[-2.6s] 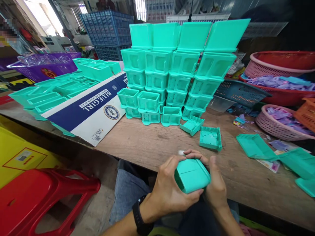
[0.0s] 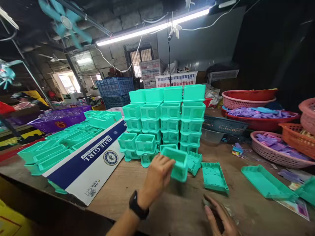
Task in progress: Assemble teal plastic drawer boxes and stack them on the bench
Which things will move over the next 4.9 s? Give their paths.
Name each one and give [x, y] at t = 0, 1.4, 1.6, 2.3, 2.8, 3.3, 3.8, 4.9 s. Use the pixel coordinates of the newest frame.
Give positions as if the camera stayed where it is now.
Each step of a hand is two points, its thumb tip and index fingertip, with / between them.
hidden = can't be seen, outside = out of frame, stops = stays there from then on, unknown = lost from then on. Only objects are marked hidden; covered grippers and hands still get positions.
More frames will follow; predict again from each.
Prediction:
teal plastic drawer box: [175, 163] [167, 143] stops
teal box half with round tab: [214, 177] [183, 200] [181, 202] [168, 191] [176, 206] [184, 215] [182, 218] [180, 220]
teal ribbed box half: [267, 182] [261, 180] [246, 208] [223, 211] [219, 208] [200, 221] [199, 223] [196, 226]
left hand: [171, 165]/[176, 167] [178, 204]/[177, 215] [183, 212]/[180, 205] [180, 195]/[163, 174] [186, 231]/[170, 180] outside/[182, 188] outside/[180, 190] outside/[182, 191]
right hand: [205, 207]/[202, 196] [266, 198]/[261, 198] [267, 217]/[261, 214] [207, 214]/[215, 198] [215, 214]/[228, 187] outside/[198, 196] outside/[196, 195] outside/[196, 197]

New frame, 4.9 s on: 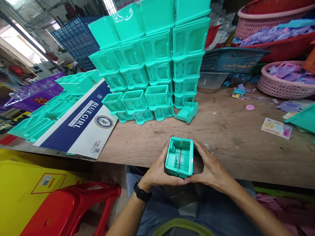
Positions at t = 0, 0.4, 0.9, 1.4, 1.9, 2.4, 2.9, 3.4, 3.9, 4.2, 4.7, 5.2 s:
teal box half with round tab: [173, 156] [173, 155] [174, 153] [175, 152] [184, 156] [188, 157] [190, 156] [191, 155] [193, 156] [195, 160] [187, 152] [190, 151]
teal ribbed box half: [186, 158] [186, 157] [185, 158] [186, 157] [190, 168] [193, 168] [195, 166] [197, 165] [199, 167] [201, 173] [192, 166] [192, 167]
left hand: [190, 189]/[175, 137] [199, 185]/[175, 142] [189, 170]/[170, 150] [189, 169]/[172, 152] [194, 181]/[180, 154] [193, 181]/[179, 152] [196, 181]/[181, 158] [197, 180]/[183, 154] [200, 180]/[183, 155] [197, 183]/[183, 158] [195, 176]/[184, 150] [198, 177]/[188, 146]
right hand: [181, 178]/[188, 139] [181, 173]/[191, 140] [185, 170]/[192, 142] [184, 166]/[197, 143] [206, 137]/[184, 140] [213, 140]/[191, 143] [210, 140]/[190, 144] [214, 141]/[195, 144] [210, 139]/[192, 145] [219, 144]/[197, 149] [209, 144]/[194, 134] [201, 142]/[186, 143]

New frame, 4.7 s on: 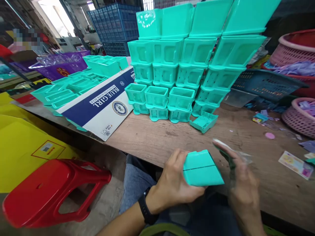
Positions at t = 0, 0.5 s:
right hand: [231, 160]/[212, 145] [223, 155]/[204, 152]

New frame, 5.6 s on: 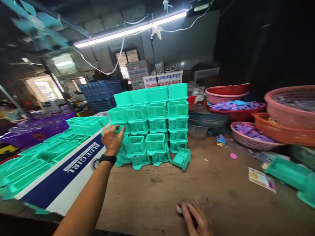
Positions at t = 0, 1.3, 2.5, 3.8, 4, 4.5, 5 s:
teal box half with round tab: [181, 158] [180, 190] [177, 201] [183, 213] [168, 191] [178, 211] [179, 213]
teal ribbed box half: [287, 173] [307, 179] [202, 200] [208, 203] [208, 213] [196, 213] [193, 216]
left hand: [124, 127]/[121, 127] [184, 204]/[174, 188] [185, 233]/[176, 180] [178, 207]/[166, 190] [169, 200]/[163, 190] outside/[170, 192] outside/[177, 188]
right hand: [183, 207]/[176, 208] outside [216, 206]/[207, 195] [209, 214]/[218, 179] [208, 225]/[217, 184] outside/[200, 186] outside/[196, 192]

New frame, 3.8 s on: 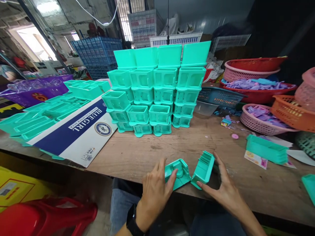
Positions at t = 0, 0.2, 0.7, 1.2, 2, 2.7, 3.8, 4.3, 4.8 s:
teal box half with round tab: [177, 173] [166, 157] [173, 172] [173, 173] stops
teal ribbed box half: [203, 168] [200, 175] [190, 175] [188, 176] [188, 176] [190, 175] stops
left hand: [173, 169]/[164, 155] [166, 163]/[161, 155] [173, 198]/[168, 157] [180, 198]/[175, 155] [179, 196]/[173, 155] [182, 198]/[173, 156] [182, 200]/[173, 156] [181, 201]/[173, 156] [181, 198]/[173, 156]
right hand: [200, 177]/[214, 153] [196, 183]/[212, 157] [187, 189]/[196, 156] [187, 194]/[192, 160] [184, 196]/[189, 158] [182, 200]/[193, 157] [181, 199]/[191, 158] [183, 200]/[191, 157] [183, 198]/[191, 158]

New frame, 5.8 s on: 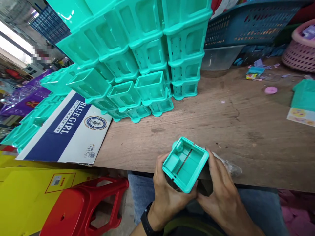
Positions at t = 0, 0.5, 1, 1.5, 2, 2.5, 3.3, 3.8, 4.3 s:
teal box half with round tab: [178, 161] [180, 161] [204, 175] [207, 186] [201, 182] [202, 182] [199, 189] [211, 188] [209, 180]
teal ribbed box half: [192, 168] [193, 170] [220, 194] [224, 208] [218, 203] [218, 202] [215, 213] [227, 214] [221, 207]
left hand: [194, 178]/[173, 155] [195, 180]/[172, 157] [213, 205]/[187, 165] [216, 218]/[190, 178] [210, 215]/[184, 177] [210, 216]/[188, 179] [207, 215]/[191, 180] [220, 227]/[196, 184] [210, 212]/[180, 162]
right hand: [196, 178]/[208, 150] [191, 178]/[211, 151] [251, 156]/[194, 141] [263, 163]/[203, 157] [217, 177]/[205, 168] [212, 175]/[209, 177] unknown

